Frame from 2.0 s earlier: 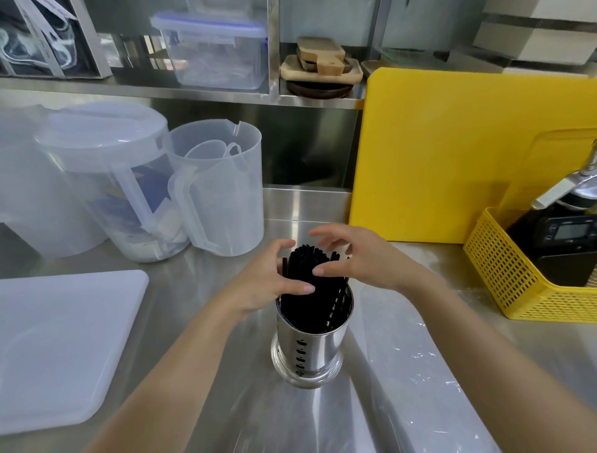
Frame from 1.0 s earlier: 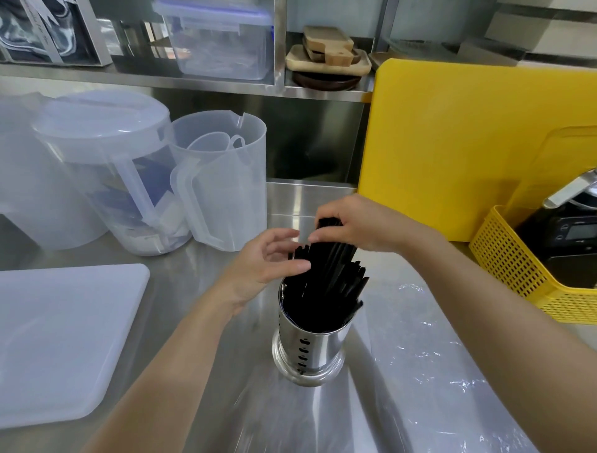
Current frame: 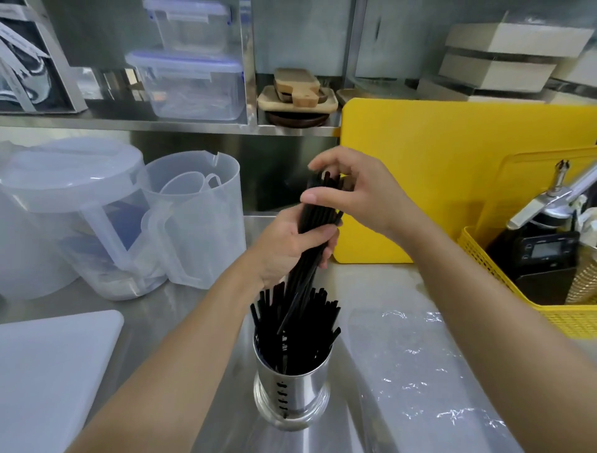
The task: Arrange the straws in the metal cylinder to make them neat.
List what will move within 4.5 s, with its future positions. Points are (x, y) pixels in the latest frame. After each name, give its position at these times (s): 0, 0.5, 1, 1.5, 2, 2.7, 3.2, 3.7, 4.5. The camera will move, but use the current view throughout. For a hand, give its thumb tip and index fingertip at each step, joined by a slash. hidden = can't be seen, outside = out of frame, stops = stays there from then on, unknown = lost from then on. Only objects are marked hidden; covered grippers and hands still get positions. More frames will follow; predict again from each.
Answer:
bundle of black straws: (308, 250) (312, 239) (307, 293) (308, 322) (313, 341) (329, 351) (322, 356) (336, 358) (306, 350)
left hand: (337, 230)/(339, 227) (345, 204)/(349, 201) (339, 254)/(347, 236) (337, 274)/(347, 265) (338, 290)/(352, 278) (345, 293)/(360, 289) (347, 310)/(368, 288) (352, 298)/(366, 299) (338, 296)/(344, 291)
right hand: (300, 193)/(307, 173) (325, 177)/(321, 187) (316, 226)/(310, 232) (312, 248)/(305, 252) (309, 272)/(308, 280) (312, 269)/(321, 276) (305, 286)/(312, 284) (314, 281)/(329, 288) (320, 250)/(318, 241)

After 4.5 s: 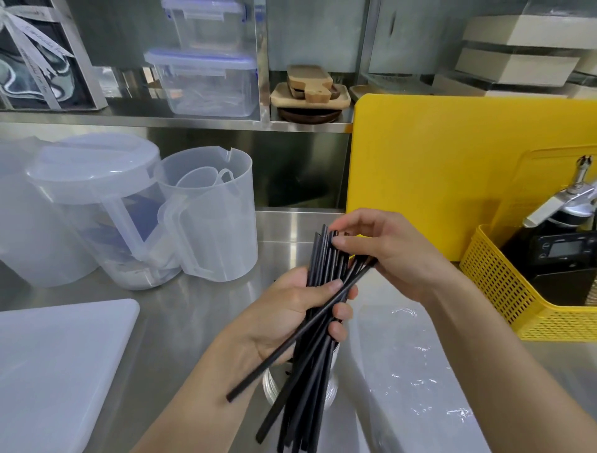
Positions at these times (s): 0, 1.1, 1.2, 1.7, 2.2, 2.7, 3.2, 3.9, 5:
bundle of black straws: (315, 338) (282, 337) (284, 336) (296, 280) (289, 249) (308, 211) (310, 204) (316, 307) (304, 316)
single black straw: hidden (351, 231) (355, 225) (318, 226) hidden hidden hidden hidden hidden
left hand: (347, 286)/(354, 281) (337, 307)/(359, 291) (337, 302)/(358, 291) (295, 210)/(313, 230) (286, 191)/(287, 197) (336, 169)/(324, 161) (350, 170)/(330, 190) (337, 265)/(317, 240) (290, 254)/(309, 251)
right hand: (330, 241)/(328, 232) (373, 187)/(374, 196) (384, 180)/(384, 191) (336, 228)/(333, 234) (370, 236)/(348, 248) (342, 258)/(322, 249) (343, 253)/(327, 249) (366, 255)/(357, 263) (311, 272)/(306, 242)

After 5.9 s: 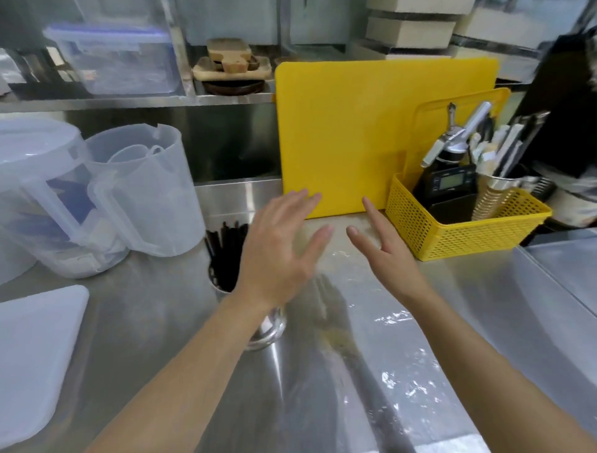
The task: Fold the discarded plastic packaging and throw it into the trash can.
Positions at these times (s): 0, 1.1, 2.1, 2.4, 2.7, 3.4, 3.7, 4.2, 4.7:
clear plastic packaging bag: (392, 332) (400, 350) (409, 371) (398, 335) (393, 302) (395, 309) (414, 354) (423, 388) (401, 355)
left hand: (332, 223)/(322, 194) (348, 338)/(344, 329) (328, 324)/(360, 335) (360, 271)/(353, 254) (332, 284)/(366, 308) (362, 316)/(359, 310) (364, 334)/(376, 330) (386, 332)/(410, 338) (407, 359)/(397, 339)
right hand: (346, 226)/(361, 192) (435, 306)/(427, 300) (452, 314)/(445, 305) (431, 314)/(433, 314) (430, 288)/(431, 284) (435, 308)/(435, 303) (454, 325)/(466, 324) (440, 376)/(431, 364) (409, 346)/(423, 344)

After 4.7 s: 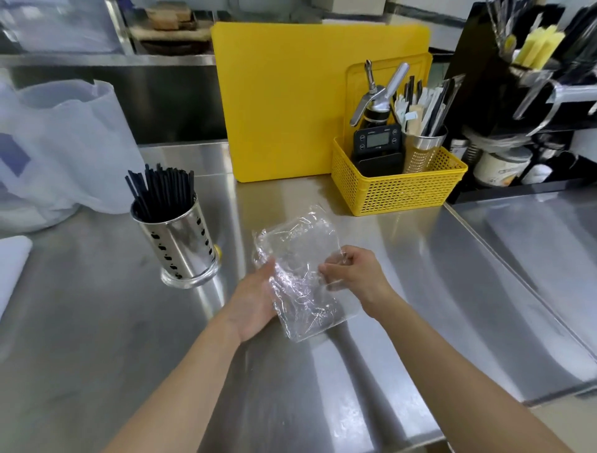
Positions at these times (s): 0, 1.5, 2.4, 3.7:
clear plastic packaging bag: (306, 276) (315, 300) (543, 356) (479, 450)
left hand: (285, 259)/(304, 262) (298, 284)/(313, 253) (533, 359)/(517, 342) outside
right hand: (317, 270)/(328, 267) (338, 313)/(332, 282) (577, 362)/(567, 351) outside

